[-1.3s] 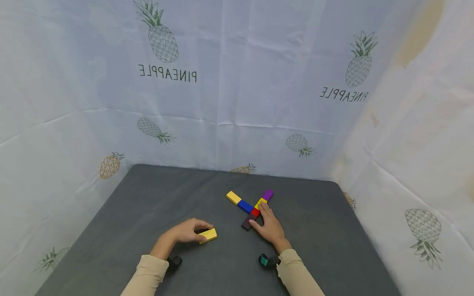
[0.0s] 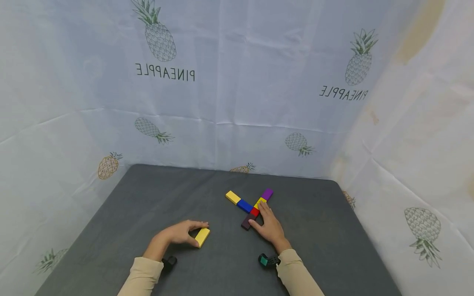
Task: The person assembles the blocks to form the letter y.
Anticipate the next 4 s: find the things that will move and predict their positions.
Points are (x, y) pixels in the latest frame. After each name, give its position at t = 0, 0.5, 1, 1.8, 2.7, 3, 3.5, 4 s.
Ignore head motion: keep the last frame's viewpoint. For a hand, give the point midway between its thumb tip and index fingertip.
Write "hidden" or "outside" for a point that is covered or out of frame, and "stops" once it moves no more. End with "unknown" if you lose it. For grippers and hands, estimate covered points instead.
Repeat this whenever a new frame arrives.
yellow rectangular block: (201, 238) (201, 238) (203, 237) (211, 236) (233, 237) (235, 236) (238, 235) (240, 234)
left hand: (203, 239) (200, 240) (201, 240) (210, 239) (232, 240) (235, 238) (237, 237) (238, 236)

